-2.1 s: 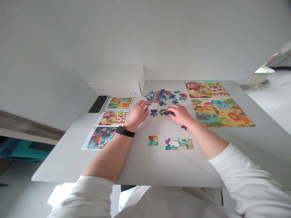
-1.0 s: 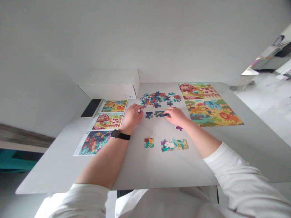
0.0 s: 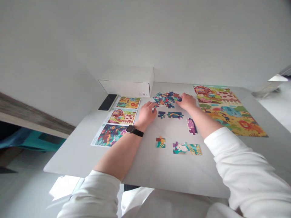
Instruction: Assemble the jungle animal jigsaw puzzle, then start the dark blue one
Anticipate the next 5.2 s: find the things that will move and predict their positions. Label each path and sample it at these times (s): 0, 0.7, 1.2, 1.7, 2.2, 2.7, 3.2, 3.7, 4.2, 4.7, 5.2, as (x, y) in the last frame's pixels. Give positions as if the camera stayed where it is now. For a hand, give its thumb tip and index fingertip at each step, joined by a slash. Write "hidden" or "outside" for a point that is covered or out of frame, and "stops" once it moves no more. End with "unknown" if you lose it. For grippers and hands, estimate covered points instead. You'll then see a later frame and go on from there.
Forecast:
blue and green puzzle piece: (179, 99) (185, 104) (191, 119) (185, 127) (185, 130) (189, 133) (203, 131) (199, 138) (195, 136) stops
left hand: (154, 109)/(158, 106) (161, 111)/(165, 108) (186, 128)/(186, 124) (178, 129)/(174, 131) (181, 131)/(176, 134) (185, 135)/(180, 137) (187, 153)/(191, 149) (189, 152)/(193, 152) (190, 152)/(193, 152) (189, 150)/(195, 150) (189, 149)/(195, 149)
right hand: (176, 102)/(181, 98) (184, 108)/(184, 102) (192, 123)/(192, 114) (188, 131)/(186, 122) (189, 129)/(186, 124) (189, 129)/(189, 126) (204, 128)/(205, 125) (199, 136)/(199, 134) (197, 136)/(196, 135) (197, 134)/(195, 133) (197, 130)/(193, 129)

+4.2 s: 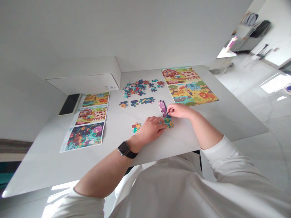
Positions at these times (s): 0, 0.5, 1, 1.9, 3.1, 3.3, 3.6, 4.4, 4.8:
left hand: (163, 129)/(167, 128) (163, 128)/(168, 127) (162, 127)/(168, 126) (162, 129)/(168, 128) (136, 130)/(137, 127) (137, 123)/(136, 121) (138, 113)/(138, 113) (141, 117)/(142, 116) (141, 118)/(143, 117)
right hand: (169, 115)/(168, 114) (168, 114)/(167, 113) (168, 110)/(165, 109) (166, 113)/(163, 113) (165, 116)/(162, 111) (165, 112)/(163, 109) (166, 108)/(164, 107) (159, 90)/(157, 87) (146, 91)/(142, 88)

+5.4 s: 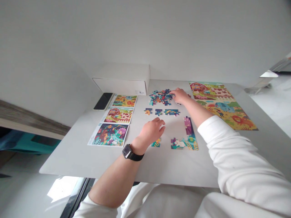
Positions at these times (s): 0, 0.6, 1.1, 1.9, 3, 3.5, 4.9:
dark blue corner puzzle piece: hidden (172, 94) (181, 103) (179, 121) (178, 120) (191, 110) (186, 113)
left hand: (163, 127)/(164, 126) (163, 127)/(164, 126) (165, 128)/(166, 127) (178, 125)/(173, 126) (177, 123)/(171, 125) (175, 121)/(170, 122) (176, 128)/(175, 128)
right hand: (172, 98)/(169, 94) (171, 100)/(169, 94) (181, 103)/(182, 100) (181, 121)/(180, 117) (182, 124)/(180, 114) (194, 115)/(194, 107) (189, 116)/(185, 115)

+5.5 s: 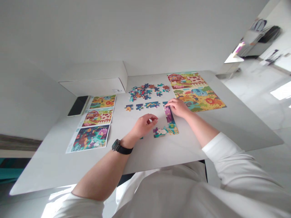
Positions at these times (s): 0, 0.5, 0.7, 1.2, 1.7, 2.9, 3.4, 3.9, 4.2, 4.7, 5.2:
dark blue joined puzzle strip: (152, 105) (152, 105) (152, 105) (152, 105) (153, 105) (157, 105) (158, 105) (158, 106) stops
left hand: (157, 121)/(157, 120) (158, 125)/(159, 124) (158, 127)/(160, 125) (156, 125)/(159, 124) (147, 108)/(148, 104) (153, 108)/(157, 104) (155, 107)/(159, 105) (155, 108)/(160, 106) (155, 108)/(160, 103) (133, 109)/(134, 103) (137, 114)/(138, 109)

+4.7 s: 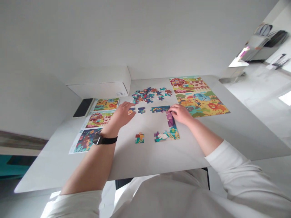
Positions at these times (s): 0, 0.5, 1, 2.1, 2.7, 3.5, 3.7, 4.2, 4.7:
teal and blue puzzle piece: hidden hidden hidden hidden (155, 93) (167, 103) (165, 111) (157, 123) (152, 118)
left hand: (135, 112)/(136, 106) (138, 117)/(140, 112) (139, 118)/(140, 112) (134, 115)/(134, 115) (136, 117)/(136, 116) (140, 116)/(142, 116) (141, 114)/(143, 114) (152, 120)/(152, 121) (150, 119)/(148, 119)
right hand: (172, 112)/(167, 113) (172, 113)/(168, 113) (172, 113)/(168, 113) (162, 97)/(161, 96) (153, 99)/(154, 96) (168, 103)/(172, 100) (166, 108)/(168, 106) (157, 119)/(157, 115) (160, 111)/(160, 113)

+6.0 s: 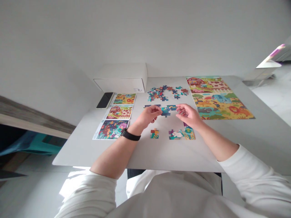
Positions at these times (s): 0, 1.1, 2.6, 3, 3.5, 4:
teal and blue puzzle piece: (165, 111) (170, 114) (169, 117) stops
left hand: (164, 113)/(160, 112) (137, 114)/(137, 106) (164, 121)/(165, 114) (164, 120)/(164, 112) (163, 116)/(164, 116) (164, 115)/(164, 115)
right hand: (176, 115)/(176, 107) (174, 119)/(173, 112) (172, 121)/(171, 114) (172, 121)/(171, 113) (174, 117)/(174, 116) (173, 120)/(172, 111)

